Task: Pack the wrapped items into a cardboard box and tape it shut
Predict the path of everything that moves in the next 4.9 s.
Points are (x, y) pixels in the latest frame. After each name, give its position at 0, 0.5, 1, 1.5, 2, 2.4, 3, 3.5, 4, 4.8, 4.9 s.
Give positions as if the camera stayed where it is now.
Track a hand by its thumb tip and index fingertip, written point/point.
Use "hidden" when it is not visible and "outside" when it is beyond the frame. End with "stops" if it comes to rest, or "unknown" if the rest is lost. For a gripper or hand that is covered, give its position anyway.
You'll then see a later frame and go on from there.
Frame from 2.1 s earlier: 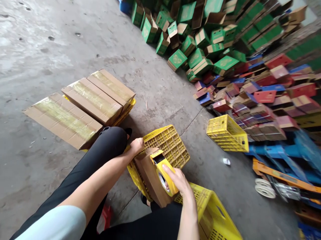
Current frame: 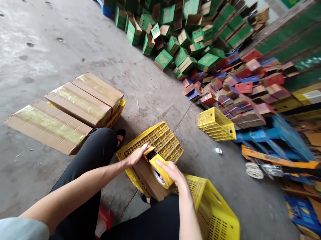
small brown cardboard box: (150, 176) (155, 179) (164, 186) (168, 189) (169, 192) (173, 197) (173, 191) (174, 194) (171, 190) (184, 210) (185, 211)
yellow tape dispenser: (159, 168) (164, 176) (165, 179) (167, 183) (169, 187) (171, 189) (175, 193) (172, 191) (172, 191) (178, 202) (178, 202)
left hand: (148, 144)/(153, 144) (150, 154)/(153, 146) (146, 171)/(155, 159) (146, 173)/(155, 160) (145, 177)/(154, 161) (146, 188)/(157, 165) (145, 184)/(155, 164) (145, 185)/(156, 164) (146, 186)/(156, 164) (149, 191)/(162, 172) (150, 191)/(163, 173)
right hand: (156, 162)/(159, 169) (161, 168)/(163, 178) (162, 172)/(163, 181) (163, 176)/(166, 184) (166, 181)/(168, 189) (167, 183)/(169, 191) (170, 187)/(173, 194) (169, 185)/(174, 193) (168, 182)/(172, 194) (173, 193)/(174, 201) (173, 193)/(175, 202)

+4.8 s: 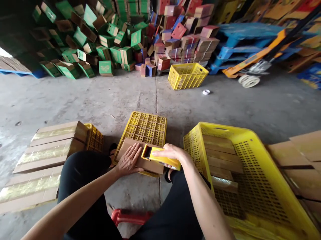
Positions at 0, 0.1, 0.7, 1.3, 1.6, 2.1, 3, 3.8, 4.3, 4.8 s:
small brown cardboard box: (140, 158) (141, 158) (140, 156) (141, 154) (141, 154) (141, 154) (143, 154) (137, 152) stops
yellow tape dispenser: (161, 157) (161, 158) (168, 160) (167, 160) (171, 162) (175, 164) (182, 169) (177, 169) (174, 170) (185, 177)
left hand: (142, 170)/(141, 147) (143, 169)/(142, 147) (142, 169)/(141, 147) (146, 169)/(148, 149) (146, 169)/(148, 149) (143, 168)/(147, 149) (154, 174)/(158, 155) (147, 173)/(153, 154) (154, 174)/(158, 156) (154, 174)/(158, 155)
right hand: (152, 154)/(160, 159) (152, 154)/(160, 160) (160, 159)/(169, 162) (159, 157)/(168, 162) (163, 159)/(171, 163) (167, 161)/(176, 167) (174, 165)/(181, 173) unknown

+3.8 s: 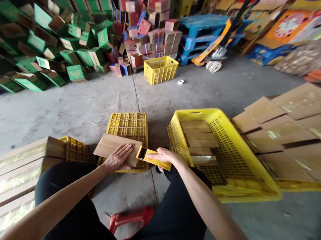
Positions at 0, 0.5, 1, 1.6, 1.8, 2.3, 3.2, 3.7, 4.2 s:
small brown cardboard box: (118, 151) (119, 150) (119, 150) (120, 150) (119, 150) (119, 150) (121, 151) (121, 151) (132, 162)
yellow tape dispenser: (157, 157) (155, 158) (165, 162) (172, 165) (173, 165) (168, 164) (153, 160) (156, 157) (153, 169)
left hand: (132, 168)/(134, 149) (139, 168)/(139, 149) (139, 168)/(139, 149) (141, 163)/(140, 147) (140, 160)/(138, 145) (139, 159)/(137, 145) unknown

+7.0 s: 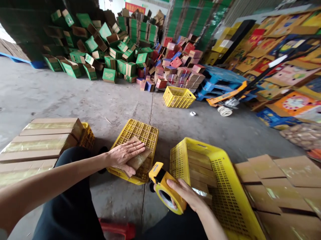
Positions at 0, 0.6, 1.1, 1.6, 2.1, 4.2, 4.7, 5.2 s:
small brown cardboard box: (134, 155) (136, 158) (133, 157) (134, 157) (130, 154) hidden (128, 165) (129, 165)
yellow tape dispenser: (168, 189) (156, 184) (152, 180) (153, 180) (149, 176) (139, 159) (132, 158) (134, 158)
left hand: (134, 175)/(146, 148) (134, 176)/(147, 153) (130, 178)/(146, 163) (136, 182)/(150, 157) (134, 177)/(146, 155) unknown
right hand: (167, 179)/(168, 187) (157, 182)/(154, 187) (152, 175)/(151, 184) (152, 172)/(151, 181) (150, 170)/(147, 178) (133, 154)/(139, 161) (123, 152)/(129, 159) unknown

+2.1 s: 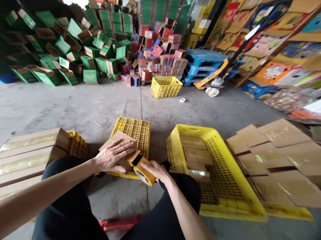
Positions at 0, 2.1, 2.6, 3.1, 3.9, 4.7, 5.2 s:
small brown cardboard box: (118, 151) hidden (120, 163) (122, 162) (121, 161) (123, 160) (123, 160)
yellow tape dispenser: (142, 168) (129, 155) (123, 155) (125, 155) (129, 155) (129, 155) (137, 156)
right hand: (141, 162)/(141, 171) (123, 151)/(130, 156) (113, 151)/(120, 156) unknown

